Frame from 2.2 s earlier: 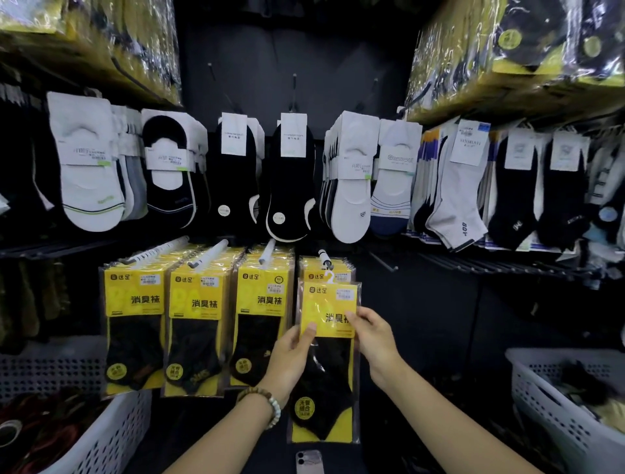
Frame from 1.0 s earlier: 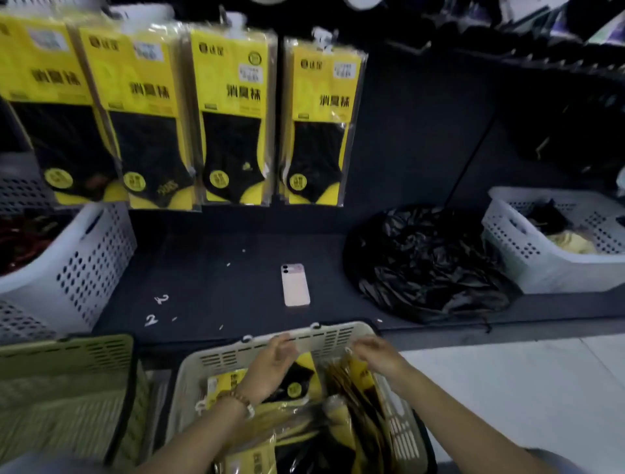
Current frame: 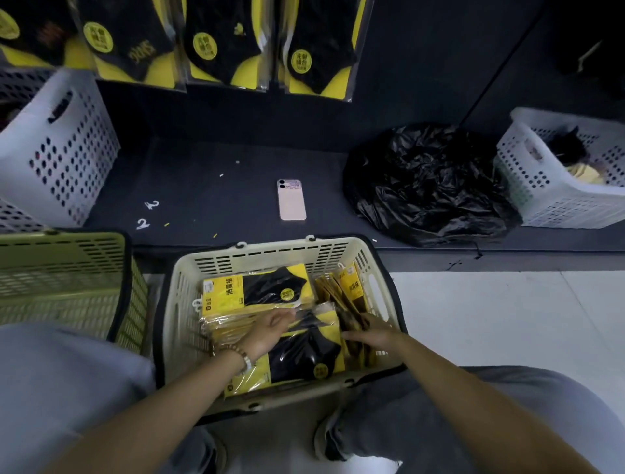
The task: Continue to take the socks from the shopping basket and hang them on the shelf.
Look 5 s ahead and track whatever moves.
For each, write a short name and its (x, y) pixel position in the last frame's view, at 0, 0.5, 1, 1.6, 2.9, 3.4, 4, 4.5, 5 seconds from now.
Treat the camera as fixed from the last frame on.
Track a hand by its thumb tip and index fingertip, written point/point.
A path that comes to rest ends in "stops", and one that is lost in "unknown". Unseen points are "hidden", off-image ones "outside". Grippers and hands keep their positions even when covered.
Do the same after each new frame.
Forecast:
yellow pack of black socks with red lettering: hidden (371, 283) (324, 202) outside hidden hidden hidden hidden hidden
yellow pack of black socks: hidden hidden hidden hidden hidden outside (215, 38) (226, 48) (290, 79)
left hand: (294, 310)/(300, 311) (312, 296)/(314, 305) (311, 188)/(308, 199) (232, 37)/(241, 70) outside outside outside outside outside
right hand: (339, 330)/(355, 318) (399, 263)/(400, 273) (369, 231)/(359, 225) (307, 23)/(312, 13) outside outside outside outside outside

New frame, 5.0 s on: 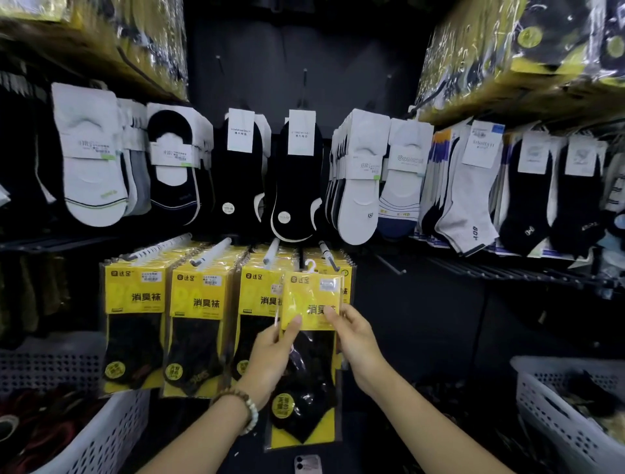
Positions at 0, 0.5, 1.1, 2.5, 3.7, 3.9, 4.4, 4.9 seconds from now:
yellow pack of black socks: (307, 359) (345, 342) (330, 315) (330, 293) (330, 293) (330, 293) (330, 293) hidden
yellow pack of black socks: hidden hidden hidden outside (298, 462) (308, 438) (320, 404) (343, 339)
yellow pack of black socks with yellow lettering: hidden hidden hidden hidden hidden (260, 387) (269, 408) (261, 370)
left hand: (300, 314)/(308, 318) (328, 315)/(312, 303) (325, 310)/(303, 298) outside (289, 421)/(288, 406) (301, 400)/(288, 381) (277, 349)/(288, 346) (247, 313)/(256, 323)
right hand: (326, 306)/(318, 309) (356, 298)/(351, 297) (350, 307)/(354, 310) outside (323, 412)/(329, 382) (316, 381)/(327, 364) (341, 345)/(337, 342) (352, 293)/(351, 295)

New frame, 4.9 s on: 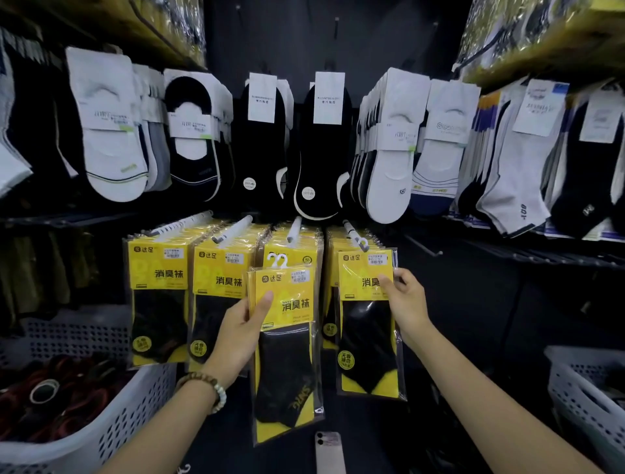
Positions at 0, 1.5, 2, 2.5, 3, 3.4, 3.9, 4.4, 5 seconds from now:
yellow pack of black socks with yellow lettering: (285, 352) (371, 330) (354, 307) (365, 275) hidden hidden hidden hidden hidden
yellow pack of black socks with red lettering: hidden (284, 350) (293, 353) (332, 372) (370, 334) (353, 314) (353, 296) stops
left hand: (270, 292)/(279, 303) (272, 278)/(274, 307) (282, 286)/(295, 294) (323, 298)/(337, 306) (354, 295)/(343, 276) (346, 292)/(327, 276) (315, 416)/(301, 384) outside outside
right hand: (380, 275)/(379, 276) (390, 273)/(388, 268) (377, 278)/(383, 288) (351, 301)/(344, 299) (391, 276)/(384, 274) (374, 271)/(378, 277) (375, 408)/(380, 401) outside outside

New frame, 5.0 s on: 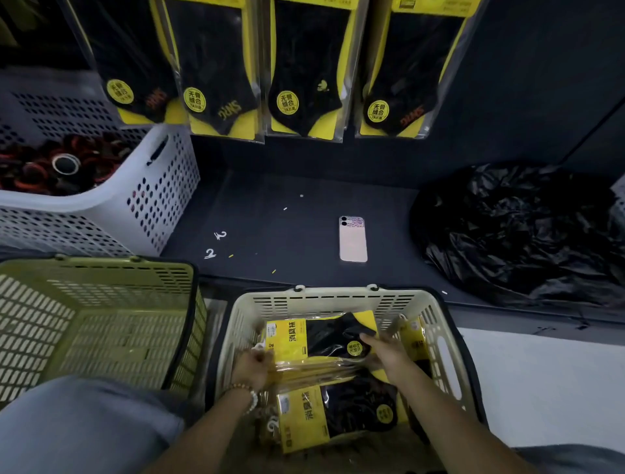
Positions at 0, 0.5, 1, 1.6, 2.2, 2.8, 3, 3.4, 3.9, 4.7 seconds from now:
yellow pack of black socks: (320, 338) (342, 358) (355, 312) hidden hidden outside hidden hidden hidden hidden
yellow pack of white socks with green lettering: hidden hidden hidden (314, 192) (318, 77) (323, 56) (326, 65) (389, 104) (438, 118) (424, 44)
yellow pack of plain white socks: hidden hidden hidden hidden hidden hidden hidden outside (338, 66) (330, 68)
left hand: (274, 354)/(278, 362) (290, 337)/(265, 346) (303, 226)/(301, 207) (397, 72)/(373, 42) outside outside outside outside outside outside
right hand: (358, 337)/(369, 335) (388, 335)/(400, 325) (410, 276)/(399, 261) (418, 63)/(429, 52) outside outside outside outside outside outside/(502, 7)

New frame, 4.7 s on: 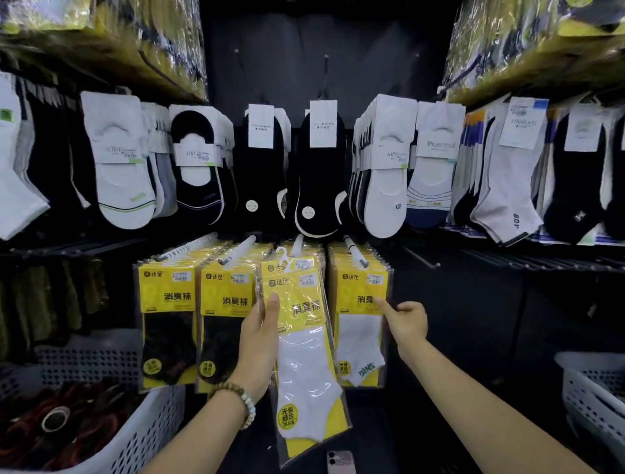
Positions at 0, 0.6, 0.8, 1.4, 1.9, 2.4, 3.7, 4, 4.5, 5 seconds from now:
yellow pack of plain white socks: (303, 362) (314, 394) (319, 375) (291, 328) hidden hidden hidden hidden hidden hidden
yellow pack of black socks with red lettering: hidden (276, 344) (239, 356) (218, 354) (278, 360) (302, 345) (295, 324) stops
left hand: (275, 291)/(274, 282) (281, 307)/(284, 308) (218, 299)/(222, 302) (194, 292)/(186, 302) (261, 300)/(259, 301) (279, 305)/(267, 288) (273, 344)/(259, 323) outside outside outside
right hand: (377, 295)/(397, 306) (334, 323)/(334, 317) (339, 305)/(344, 296) (307, 281)/(313, 285) (290, 298)/(292, 300) (312, 288)/(312, 295) (317, 335)/(331, 324) outside outside outside

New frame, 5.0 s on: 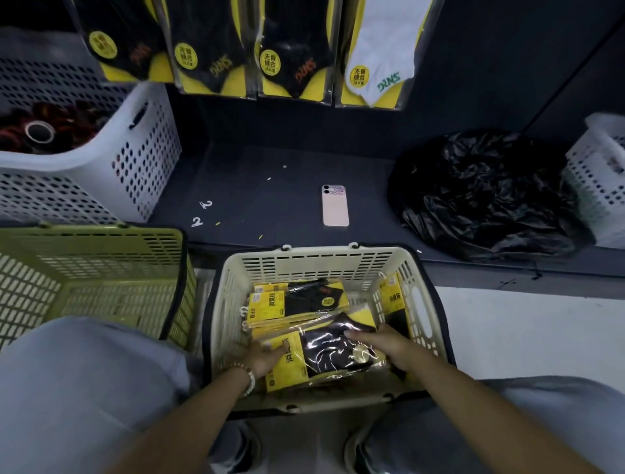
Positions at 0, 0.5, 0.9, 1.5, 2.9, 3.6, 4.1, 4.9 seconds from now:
yellow pack of black socks: (322, 350) (329, 208) (365, 121) (507, 51) outside outside hidden hidden
yellow pack of black socks with yellow lettering: hidden hidden hidden (388, 78) (410, 47) (530, 29) (477, 20) outside
yellow pack of black socks with red lettering: hidden hidden hidden hidden outside (390, 13) (398, 18) (508, 58)
left hand: (290, 341)/(276, 339) (273, 197)/(277, 195) (327, 87)/(325, 67) outside outside outside outside outside
right hand: (340, 332)/(365, 322) (374, 220)/(369, 218) (384, 90)/(393, 63) (509, 0)/outside outside outside outside outside

